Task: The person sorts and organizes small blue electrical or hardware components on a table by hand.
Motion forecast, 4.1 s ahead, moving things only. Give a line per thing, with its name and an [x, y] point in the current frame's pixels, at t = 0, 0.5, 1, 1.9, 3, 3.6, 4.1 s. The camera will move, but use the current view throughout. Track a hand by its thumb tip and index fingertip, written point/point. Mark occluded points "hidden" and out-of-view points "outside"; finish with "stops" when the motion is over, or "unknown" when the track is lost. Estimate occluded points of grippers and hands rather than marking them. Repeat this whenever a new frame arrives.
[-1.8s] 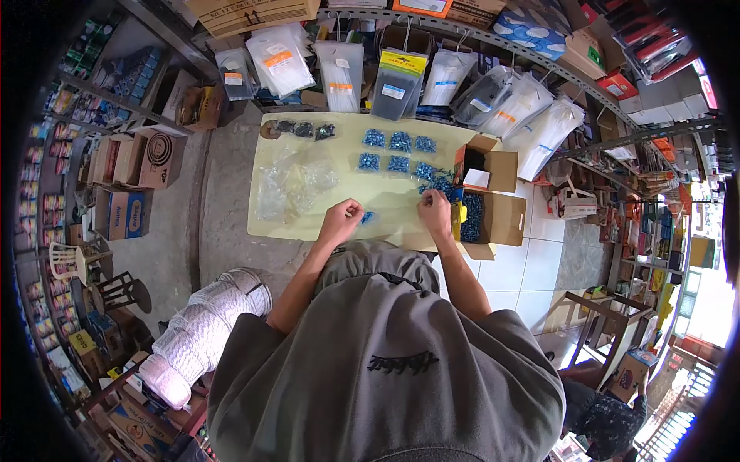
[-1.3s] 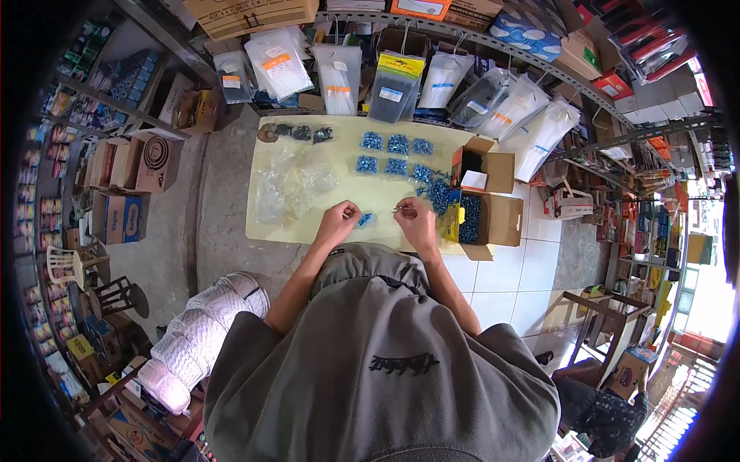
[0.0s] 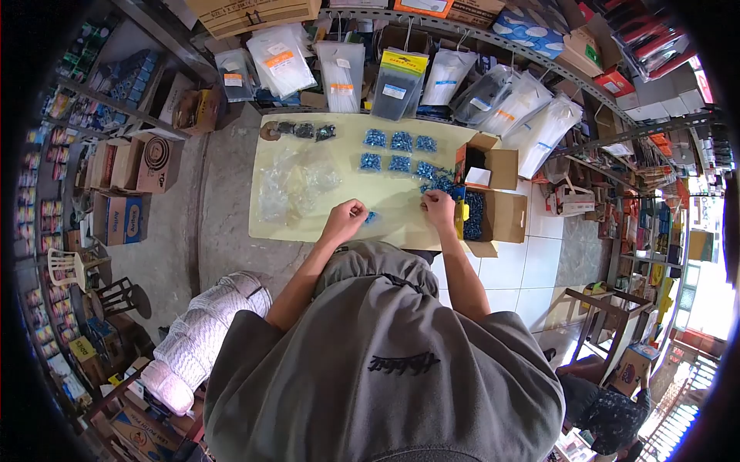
pinch of small blue components: hidden hidden hidden [423, 186] [385, 208] [373, 214] hidden
right hand: [426, 195]/[426, 196] [424, 194]/[428, 192] [381, 222]/[379, 215] [419, 194]/[421, 182] [390, 211]/[387, 207] [375, 220]/[374, 217] [396, 211]/[398, 209]

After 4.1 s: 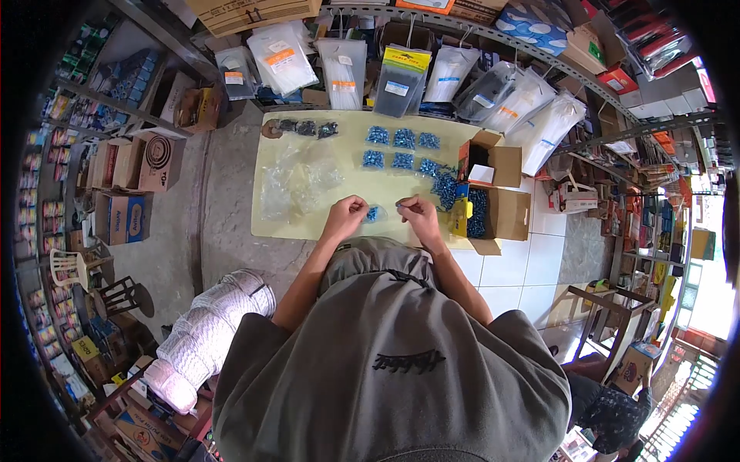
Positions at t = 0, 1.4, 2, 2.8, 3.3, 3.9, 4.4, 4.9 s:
handful of small blue components: hidden hidden hidden [446, 180] [450, 178] [402, 204] [379, 213] [378, 212]
right hand: [399, 209]/[401, 207] [380, 218]/[380, 210] [433, 197]/[446, 181] [441, 188]/[444, 183] [447, 183]/[446, 180] [411, 200]/[405, 200] [384, 210]/[381, 216] [381, 211]/[376, 212]

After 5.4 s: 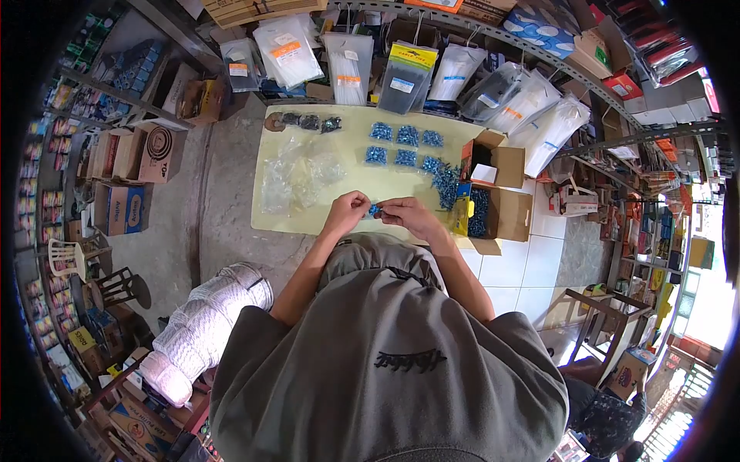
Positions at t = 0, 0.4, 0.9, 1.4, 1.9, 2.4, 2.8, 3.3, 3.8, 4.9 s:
right hand: [386, 207]/[379, 206] [386, 207]/[380, 204] [385, 202]/[380, 198] [382, 207]/[379, 208] [388, 200]/[379, 201] [383, 211]/[376, 207] [382, 202]/[377, 203] [378, 211]/[372, 212] [406, 191]/[401, 185] [445, 167]/[447, 164]

